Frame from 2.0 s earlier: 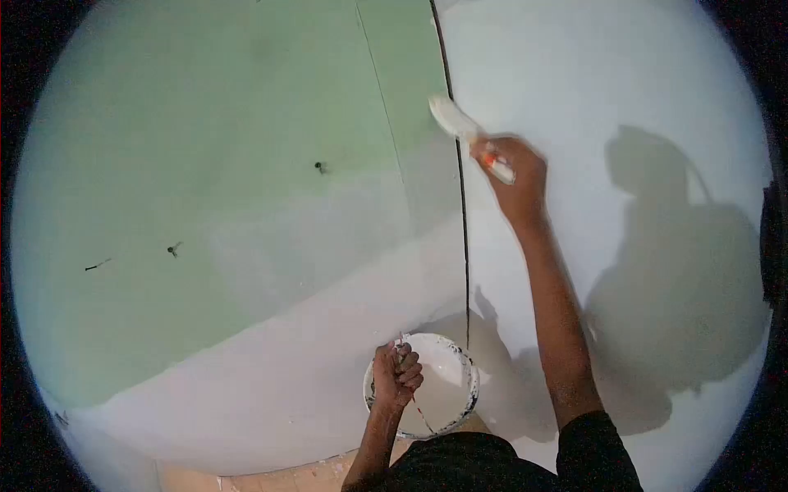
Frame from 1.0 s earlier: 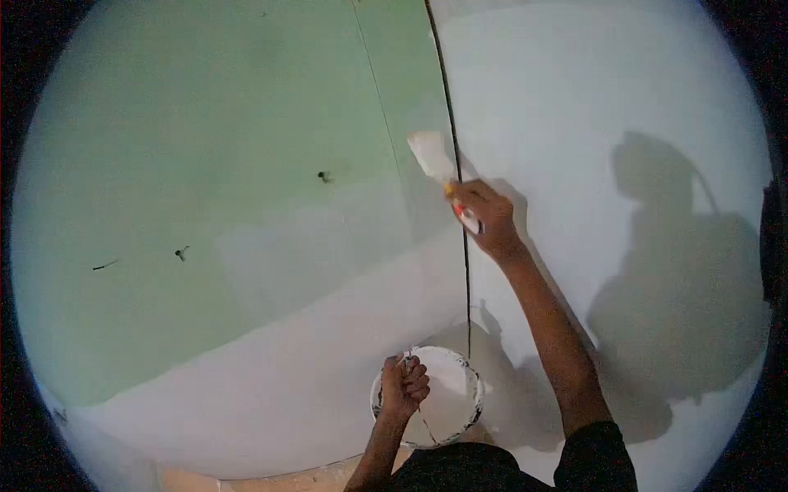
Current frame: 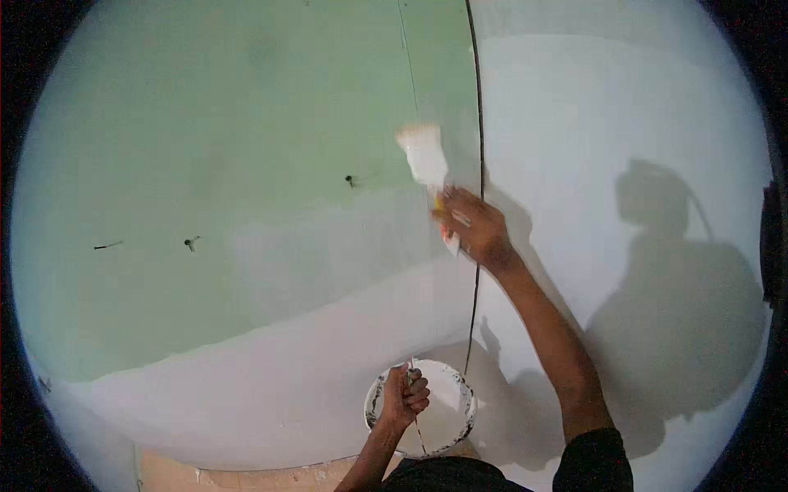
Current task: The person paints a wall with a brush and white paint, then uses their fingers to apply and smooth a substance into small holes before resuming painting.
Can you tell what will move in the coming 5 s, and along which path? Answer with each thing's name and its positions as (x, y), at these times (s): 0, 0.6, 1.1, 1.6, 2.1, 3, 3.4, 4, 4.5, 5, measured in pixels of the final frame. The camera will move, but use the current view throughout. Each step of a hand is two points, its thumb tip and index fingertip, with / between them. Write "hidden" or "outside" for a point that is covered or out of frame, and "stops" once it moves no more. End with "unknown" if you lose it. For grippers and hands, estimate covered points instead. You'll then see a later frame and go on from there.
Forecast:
white paintbrush: (435, 187) (477, 163) (481, 164) (471, 249) (461, 110) (484, 113) (469, 210) (444, 146) (428, 247) (441, 94)
white paint bucket: (421, 408) (425, 411) (428, 413) (429, 412) (424, 415) (436, 417) (438, 415) (434, 420) (442, 412) (437, 418)
left hand: (403, 364)/(411, 378) (404, 366)/(413, 382) (406, 368)/(414, 383) (407, 365)/(415, 381) (403, 370)/(412, 386) (406, 370)/(418, 385) (410, 367)/(418, 383) (409, 367)/(418, 383) (405, 372)/(418, 389) (406, 377)/(413, 395)
right hand: (442, 223)/(437, 210) (492, 161)/(487, 151) (492, 189)/(491, 171) (485, 263)/(479, 251) (473, 131)/(469, 108) (496, 122)/(493, 106) (475, 237)/(473, 227) (463, 155)/(457, 143) (440, 277)/(434, 272) (461, 95)/(454, 86)

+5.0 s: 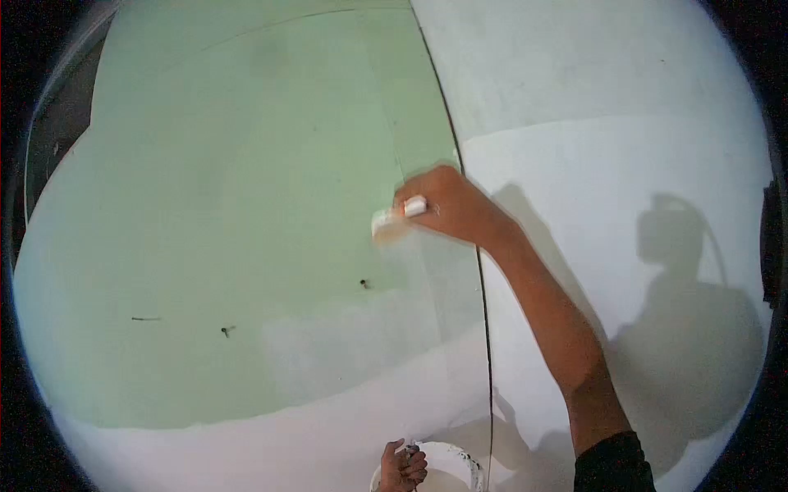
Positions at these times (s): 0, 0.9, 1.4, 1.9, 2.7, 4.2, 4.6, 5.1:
white paintbrush: (396, 216) (400, 276) (395, 293) (415, 314) (430, 338) (464, 355) (436, 296) (345, 267)
white paint bucket: (430, 472) (421, 483) (414, 488) stops
left hand: (402, 437)/(407, 452) (399, 443)/(405, 457) (389, 448)/(399, 458) stops
right hand: (411, 214)/(405, 209) (409, 276)/(407, 267) (406, 316)/(403, 313) (427, 326)/(422, 317) (441, 360)/(436, 354) (476, 364)/(469, 356) (448, 308)/(444, 298) (352, 264)/(347, 258)

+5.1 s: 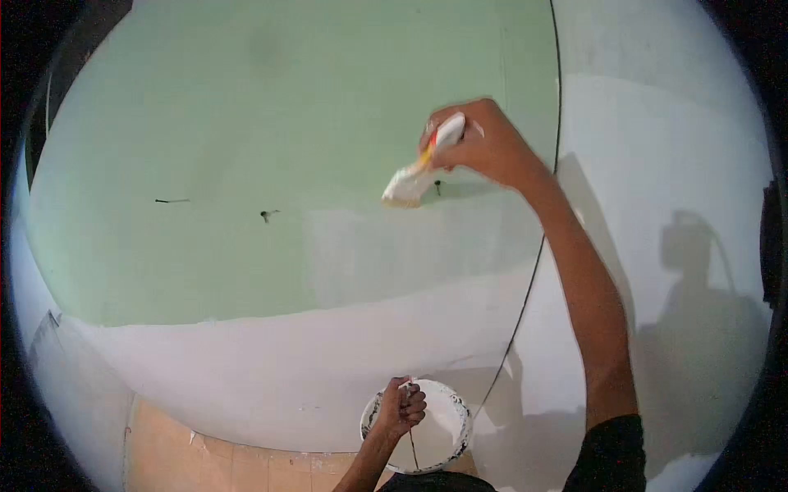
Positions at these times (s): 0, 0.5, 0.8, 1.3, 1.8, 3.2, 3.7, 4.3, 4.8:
white paintbrush: (425, 161) (427, 176) (431, 266) (454, 83) (434, 265) (477, 155) (477, 213) (462, 92) (436, 130)
right hand: (435, 160)/(430, 151) (433, 208)/(426, 199) (447, 296)/(446, 289) (457, 71)/(460, 67) (436, 286)/(439, 281) (477, 184)/(483, 174) (483, 241)/(485, 232) (472, 78)/(467, 74) (444, 163)/(440, 158)

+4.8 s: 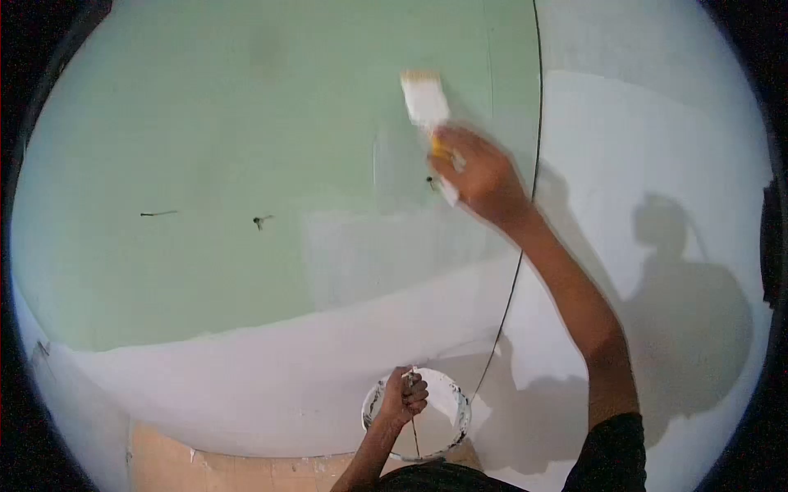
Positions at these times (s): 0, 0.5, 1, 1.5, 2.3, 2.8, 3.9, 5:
white paintbrush: (433, 132) (432, 207) (398, 224) (383, 142) (383, 63) (371, 57) (421, 119) (341, 99)
right hand: (441, 164)/(438, 159) (444, 217)/(442, 211) (422, 260)/(426, 258) (418, 175)/(427, 157) (399, 52)/(408, 18) (448, 85)/(453, 52) (428, 110)/(435, 79) (357, 84)/(349, 68)

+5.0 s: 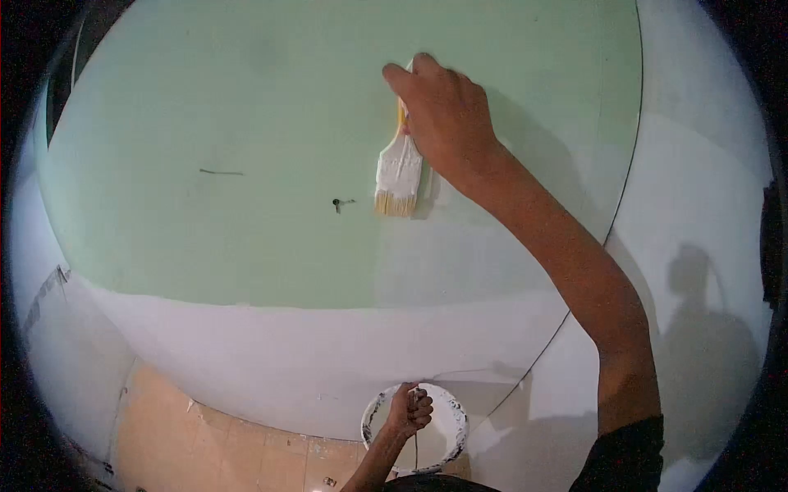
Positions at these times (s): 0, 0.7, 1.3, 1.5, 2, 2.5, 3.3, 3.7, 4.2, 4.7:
white paintbrush: (404, 135) (402, 144) (403, 140) (408, 145) (471, 319) (492, 374) (446, 453) stops
right hand: (411, 104)/(405, 86) (418, 138)/(411, 136) (415, 123)/(415, 124) (420, 129)/(427, 130) (497, 317)/(497, 308) (506, 376)/(507, 374) (441, 438)/(442, 430) (462, 377)/(467, 369) (513, 241)/(524, 234) (504, 230)/(512, 228)

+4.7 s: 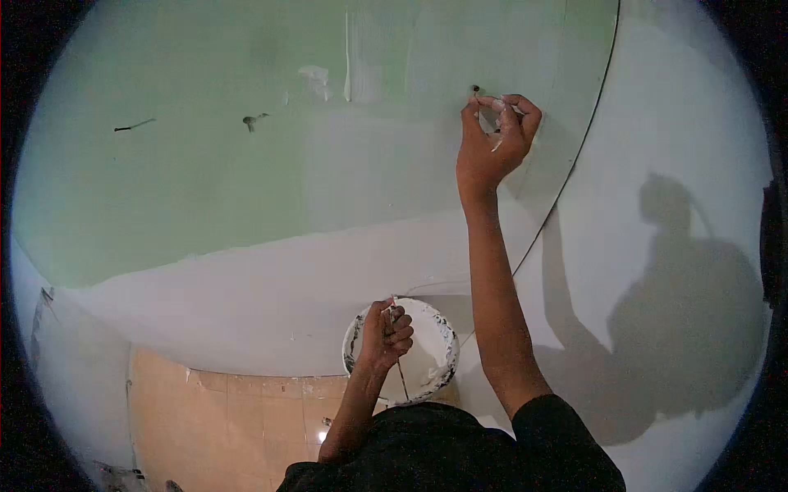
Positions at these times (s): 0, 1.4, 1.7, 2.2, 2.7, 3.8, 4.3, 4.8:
right hand: (473, 105)/(482, 102) (476, 79)/(489, 79) (477, 74)/(487, 72) (478, 72)/(479, 72) (474, 76)/(491, 78) (453, 74)/(465, 88) (470, 69)/(470, 75) (466, 95)/(471, 73)

